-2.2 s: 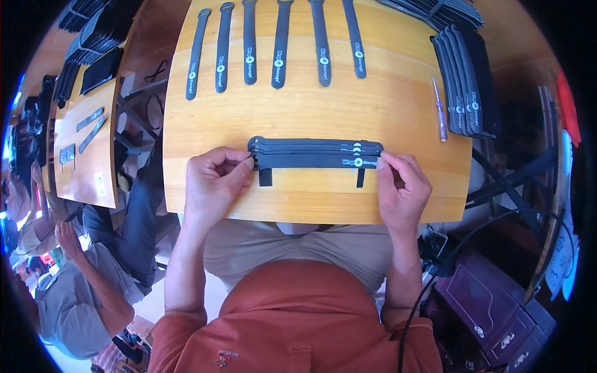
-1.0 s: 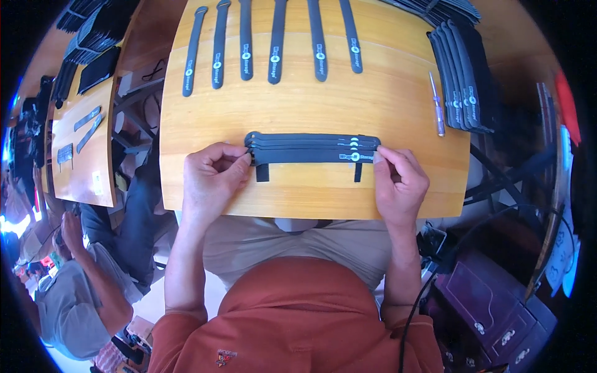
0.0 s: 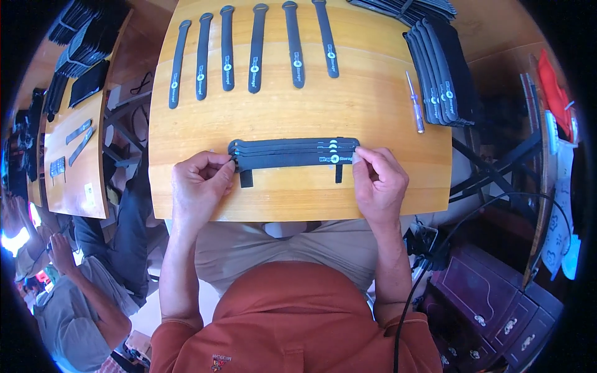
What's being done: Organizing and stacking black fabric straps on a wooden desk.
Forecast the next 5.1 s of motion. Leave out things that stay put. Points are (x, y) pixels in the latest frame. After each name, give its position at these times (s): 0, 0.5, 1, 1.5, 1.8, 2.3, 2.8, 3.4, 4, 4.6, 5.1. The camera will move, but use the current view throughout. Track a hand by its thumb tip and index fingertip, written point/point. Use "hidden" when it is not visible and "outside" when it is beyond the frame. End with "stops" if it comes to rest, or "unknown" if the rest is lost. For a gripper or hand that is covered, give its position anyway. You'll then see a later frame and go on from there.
black fabric strap with logo: (327, 36) (327, 36) (327, 36) (327, 36) (327, 36) (327, 36) (327, 36) (327, 36) (327, 33) (339, 39) (356, 75)
left hand: (231, 163)/(231, 164) (230, 161)/(231, 162) (233, 162)/(233, 161) (233, 161)/(233, 160) (233, 159)/(233, 159) (231, 161)/(229, 156) (257, 177)/(258, 152) (240, 192)/(233, 152) (244, 191)/(237, 153) stops
right hand: (358, 158)/(359, 152) (356, 156)/(357, 152) (358, 156)/(359, 149) (359, 155)/(359, 149) (358, 154)/(358, 149) (356, 153)/(355, 148) (302, 177)/(302, 153) (328, 181)/(340, 150) (332, 75)/(340, 67) (354, 82)/(354, 80) (371, 117)/(373, 114)

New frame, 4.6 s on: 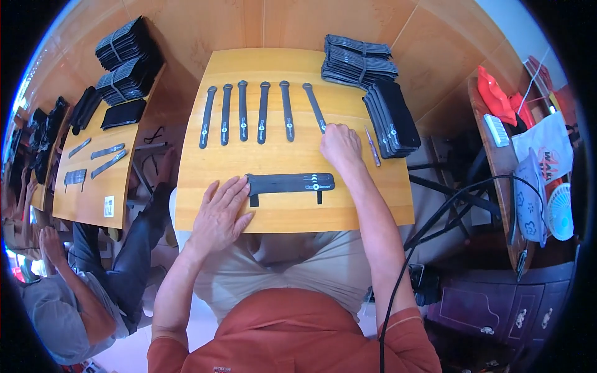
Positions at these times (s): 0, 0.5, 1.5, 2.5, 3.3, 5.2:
black fabric strap with logo: (316, 108) (328, 132) (354, 200) (309, 237) (290, 191) (288, 188)
left hand: (250, 215)/(245, 187) (249, 213)/(244, 186) (239, 218)/(235, 198) (264, 247)/(261, 238) (245, 196)/(244, 197) (242, 199)/(242, 197)
right hand: (328, 139)/(329, 138) (342, 163)/(344, 161) (363, 235)/(371, 230) (346, 246)/(344, 236) (335, 192)/(336, 187) (335, 189)/(334, 185)

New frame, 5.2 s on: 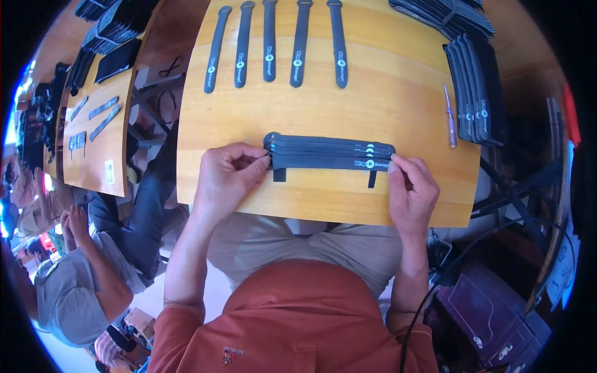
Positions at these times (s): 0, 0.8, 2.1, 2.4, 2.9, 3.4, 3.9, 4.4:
black fabric strap with logo: (331, 162) (329, 163) (328, 161) (331, 160) (351, 158) (332, 158) (332, 159) (425, 172)
left hand: (265, 160)/(266, 157) (263, 160)/(264, 158) (264, 159)/(263, 160) (280, 166)/(276, 164) (345, 164)/(344, 162) (332, 164)/(332, 154) (301, 153)/(301, 148) (303, 150)/(302, 147)
right hand: (394, 165)/(393, 159) (392, 166)/(391, 160) (388, 167)/(390, 163) (382, 163)/(388, 162) (382, 158)/(387, 156) (314, 177)/(334, 151) (326, 163)/(328, 155) (454, 182)/(450, 183)

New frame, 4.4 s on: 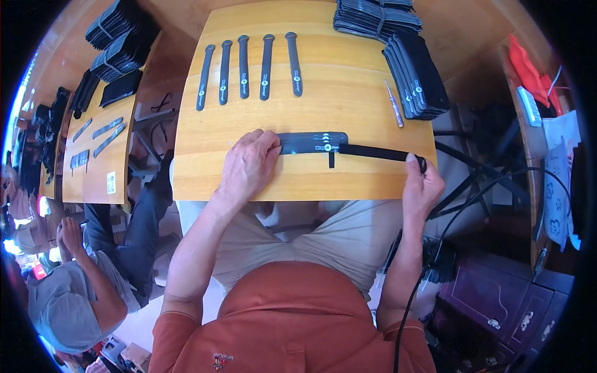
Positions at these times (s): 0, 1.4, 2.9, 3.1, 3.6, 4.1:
black fabric strap with logo: (382, 154) (293, 212) (302, 154) stops
left hand: (275, 149)/(274, 146) (304, 213)/(316, 195) (248, 157)/(251, 154) (246, 156)/(248, 155) stops
right hand: (410, 155)/(408, 159) (317, 228)/(319, 202) (355, 150)/(354, 143) (353, 151)/(353, 143) (354, 151)/(352, 145) (354, 153)/(352, 148)

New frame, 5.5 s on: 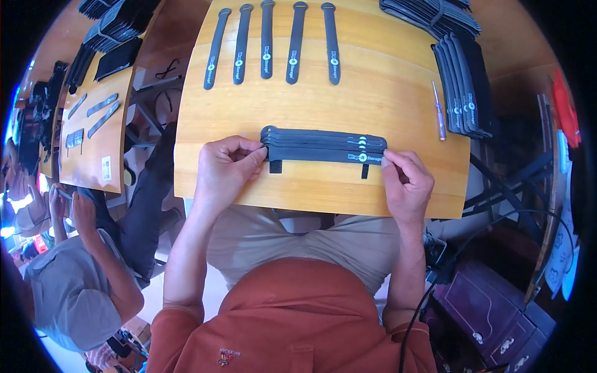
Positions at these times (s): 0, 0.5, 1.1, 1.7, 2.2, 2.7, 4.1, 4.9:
right hand: (386, 160)/(386, 154) (386, 161)/(385, 154) (386, 163)/(384, 155) (385, 162)/(384, 155) (383, 162)/(383, 155) (384, 162)/(384, 155) (318, 172)/(321, 152) (318, 173)/(317, 150)

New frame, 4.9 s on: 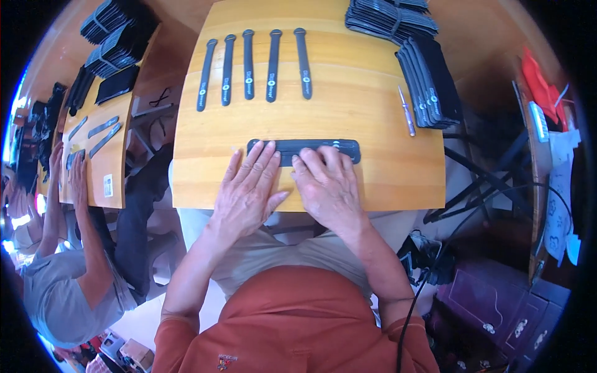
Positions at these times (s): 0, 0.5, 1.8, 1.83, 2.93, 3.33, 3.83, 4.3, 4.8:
black fabric strap with logo: (304, 62) (304, 62) (326, 64) (327, 64) (350, 65) (427, 28) (425, 108) (367, 172) (318, 172)
black fabric strap with logo: (273, 65) (273, 65) (277, 74) (277, 74) (294, 72) stops
left hand: (285, 194)/(274, 156) (273, 194)/(266, 155) (267, 191)/(258, 154) (266, 190)/(257, 154) (300, 102)/(300, 87) unknown
right hand: (301, 178)/(298, 158) (332, 184)/(343, 162) (349, 96)/(355, 100) (351, 97)/(356, 101) (376, 96)/(379, 84) (457, 34)/(456, 29) (455, 125)/(465, 108) (420, 170)/(422, 158) (372, 177)/(372, 167)

